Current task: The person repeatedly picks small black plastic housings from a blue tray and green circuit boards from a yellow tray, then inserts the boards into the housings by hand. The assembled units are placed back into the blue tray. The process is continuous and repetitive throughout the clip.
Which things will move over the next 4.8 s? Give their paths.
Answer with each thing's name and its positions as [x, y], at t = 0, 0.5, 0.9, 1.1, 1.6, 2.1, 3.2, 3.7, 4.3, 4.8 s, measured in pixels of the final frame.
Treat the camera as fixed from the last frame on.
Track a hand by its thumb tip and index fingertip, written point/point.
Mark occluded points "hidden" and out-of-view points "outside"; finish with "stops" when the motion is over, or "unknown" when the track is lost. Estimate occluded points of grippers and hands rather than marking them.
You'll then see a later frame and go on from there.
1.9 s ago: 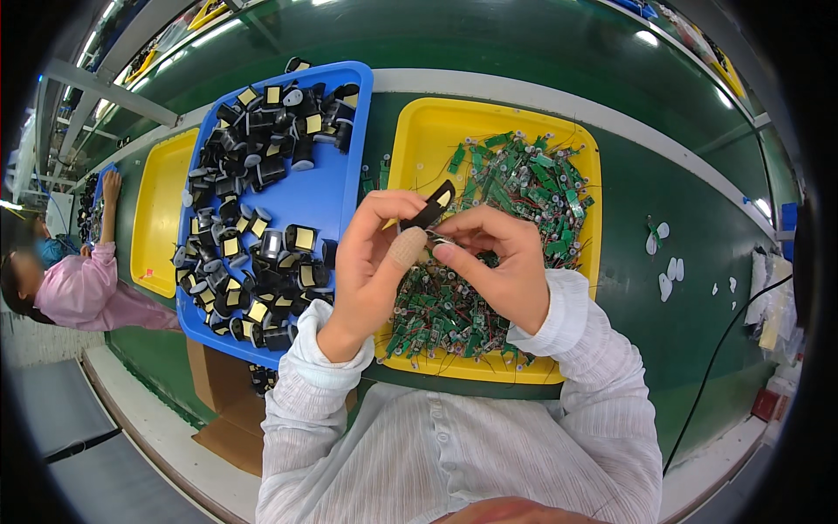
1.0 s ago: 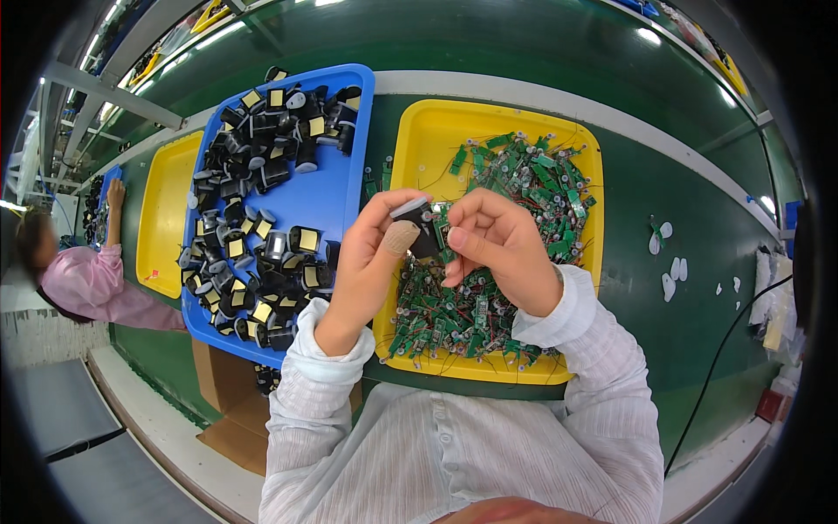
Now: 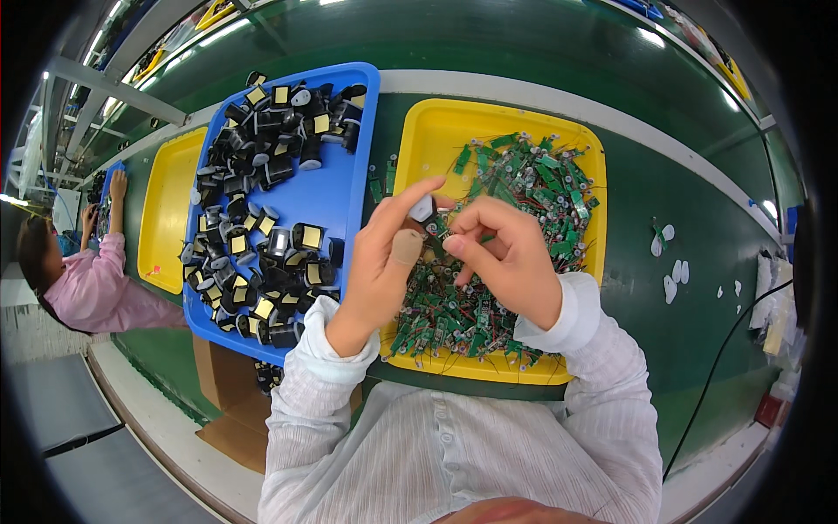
black plastic housing with grey cap: [424, 214] [420, 214] [351, 216] [418, 85] [398, 72] [379, 59] stops
black plastic housing with grey cap: hidden hidden hidden hidden hidden [203, 187] [388, 181] [456, 209] stops
green circuit board with wires: [441, 229] [441, 231] [459, 200] [476, 84] hidden hidden hidden hidden hidden hidden
left hand: [431, 234]/[433, 188] [425, 243]/[435, 181] [402, 202]/[385, 162] [316, 166]/[292, 151] [295, 158]/[266, 150] [217, 176]/[201, 180] [366, 197]/[381, 183] [441, 242]/[448, 214] [445, 247]/[440, 214] [444, 246]/[442, 222]
right hand: [446, 247]/[453, 240] [453, 242]/[462, 237] [463, 208]/[464, 203] [485, 94]/[489, 93] [350, 62]/[343, 40] [255, 189]/[261, 158] [472, 213]/[477, 200] [460, 238]/[461, 215] [458, 242]/[487, 207] [457, 243]/[482, 207]

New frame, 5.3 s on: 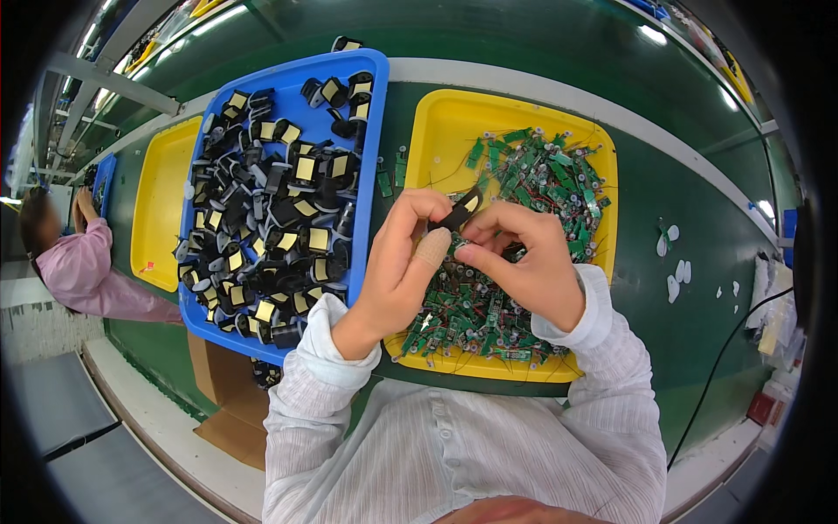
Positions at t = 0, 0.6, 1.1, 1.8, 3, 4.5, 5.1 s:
black plastic housing with grey cap: [460, 211] [453, 215] [443, 228] [457, 240] [450, 210] [445, 43] [445, 43]
green circuit board with wires: [460, 242] [458, 246] [476, 236] [480, 234] [467, 214] hidden hidden
left hand: [443, 238]/[445, 216] [441, 242]/[441, 217] [435, 238]/[443, 194] [441, 239]/[457, 204] [431, 227]/[432, 179] [431, 249]/[402, 225] [452, 268]/[429, 223]
right hand: [463, 253]/[473, 237] [469, 253]/[472, 239] [484, 251]/[485, 232] [489, 238]/[486, 225] [481, 214]/[484, 216] [473, 243]/[470, 235] [467, 266]/[469, 257]

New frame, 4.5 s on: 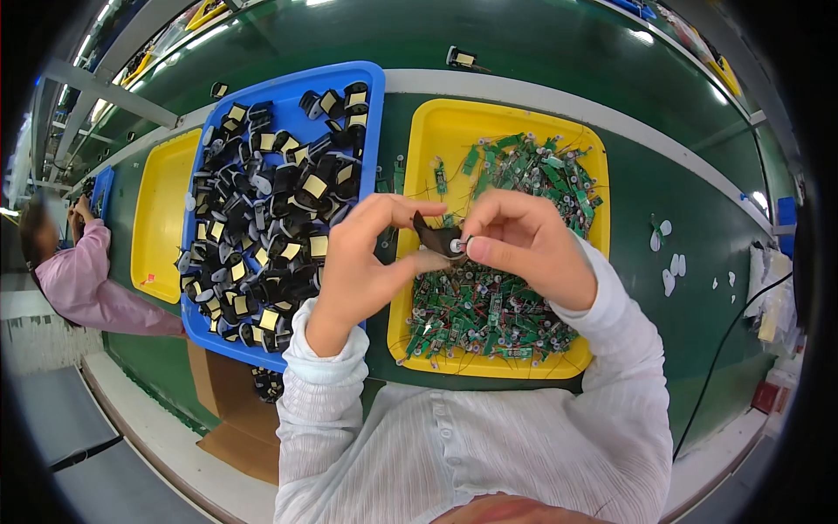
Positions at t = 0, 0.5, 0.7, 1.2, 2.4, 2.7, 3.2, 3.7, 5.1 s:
black plastic housing with grey cap: [436, 237] [448, 228] [459, 230] [457, 209] [466, 217] [465, 217] [449, 261] [448, 264] [443, 229]
green circuit board with wires: [462, 246] [462, 263] [468, 246] [465, 246] [458, 249] [455, 253] [463, 262] [451, 262] [459, 238]
left hand: [433, 252]/[405, 229] [453, 268]/[430, 226] [460, 279]/[449, 234] [462, 262]/[442, 230] [439, 246]/[443, 225] [440, 247]/[440, 227] [424, 253]/[441, 244] [438, 249]/[441, 247] [453, 253]/[457, 195]
right hand: [473, 242]/[470, 236] [469, 265]/[470, 256] [473, 255]/[475, 246] [477, 255]/[485, 245] [465, 261]/[471, 244] [459, 263]/[464, 242] [482, 267]/[482, 253] [463, 267]/[469, 262] [473, 249]/[476, 247]

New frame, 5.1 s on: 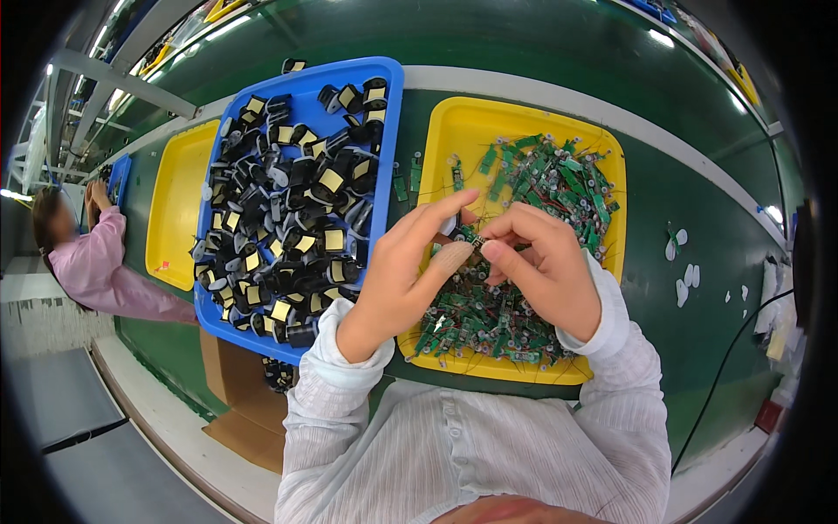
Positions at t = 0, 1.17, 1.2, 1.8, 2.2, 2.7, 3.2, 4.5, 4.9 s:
black plastic housing with grey cap: [456, 229] [488, 59] stops
black plastic housing with grey cap: hidden [341, 157] [345, 156] [451, 207] [450, 198] [456, 204] [457, 213] [450, 220] [445, 244]
green circuit board with wires: hidden hidden hidden [453, 233] [459, 234] [460, 238] [453, 249] [457, 245] [468, 249]
left hand: [466, 253]/[471, 196] [367, 178]/[347, 164] [370, 177]/[349, 162] [450, 246]/[447, 204] [458, 251]/[443, 213] [457, 249]/[445, 219] [443, 243]/[443, 217] [442, 248]/[432, 205] [436, 248]/[440, 198]
right hand: [485, 251]/[489, 249] [461, 173]/[473, 160] [462, 174]/[473, 159] [461, 240]/[462, 227] [473, 242]/[483, 233] [472, 248]/[483, 243] [460, 257]/[467, 240] [468, 253]/[469, 236] [481, 251]/[480, 241]

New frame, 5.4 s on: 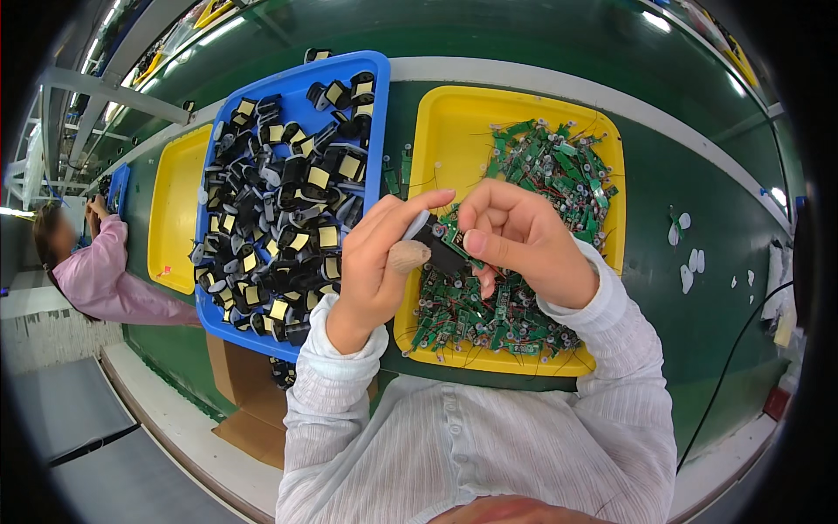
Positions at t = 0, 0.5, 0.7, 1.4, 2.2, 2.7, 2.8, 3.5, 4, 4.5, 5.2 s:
black plastic housing with grey cap: [437, 244] [445, 243] [458, 245] [438, 220] [458, 32] [427, 48] stops
black plastic housing with grey cap: hidden hidden hidden hidden hidden hidden [316, 168] [375, 156] [434, 189] [430, 187] [432, 194]
green circuit board with wires: hidden hidden hidden hidden hidden hidden hidden [464, 227] [468, 208] [464, 212] [466, 232]
left hand: [432, 241]/[439, 192] [439, 242]/[443, 197] [440, 247]/[442, 198] [439, 242]/[445, 169] [343, 192]/[328, 180] [328, 185]/[320, 171] [324, 178]/[311, 163] [382, 184]/[368, 162] [440, 228]/[425, 197] [434, 230]/[421, 195] [423, 228]/[420, 206]
right hand: [466, 237]/[465, 234] [463, 244]/[465, 248] [462, 245]/[462, 256] [465, 240]/[474, 237] [487, 50]/[493, 47] [469, 123]/[464, 113] [461, 192]/[451, 182] [477, 212]/[475, 199] [502, 222]/[496, 209] [497, 243]/[489, 225] [478, 255]/[486, 215]

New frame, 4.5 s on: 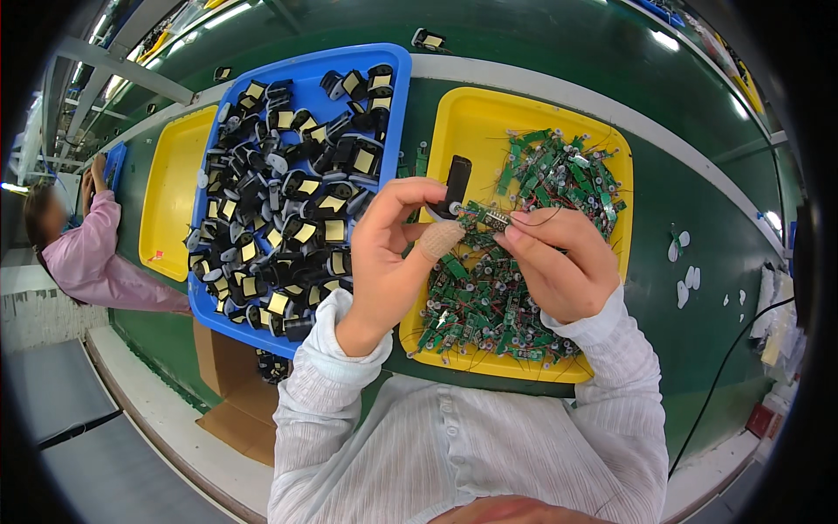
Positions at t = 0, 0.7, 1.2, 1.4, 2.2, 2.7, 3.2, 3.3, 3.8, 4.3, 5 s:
black plastic housing with grey cap: [454, 187] [457, 195] [490, 205] [491, 205] [494, 215] [484, 215] [471, 238] [472, 238] [472, 240] [479, 219] [499, 72]
green circuit board with wires: [486, 216] [487, 236] [490, 236] [484, 240] [487, 241] [481, 238] [484, 240] [486, 240] [487, 238] [476, 239] hidden
left hand: [457, 231]/[444, 195] [443, 229]/[442, 206] [476, 251]/[470, 216] [473, 246]/[470, 216] [456, 239]/[470, 220] [471, 249]/[460, 203] [449, 232]/[464, 204] [453, 234]/[466, 206] [461, 245]/[465, 213] [478, 244]/[477, 178] [383, 170]/[373, 155]
right hand: [515, 249]/[511, 231] [495, 260]/[510, 221] [492, 250]/[493, 239] [491, 249]/[494, 241] [492, 255]/[494, 246] [487, 252]/[484, 236] [498, 254]/[493, 233] [499, 249]/[494, 230] [495, 252]/[492, 240] [488, 255]/[497, 248] [511, 90]/[514, 84]

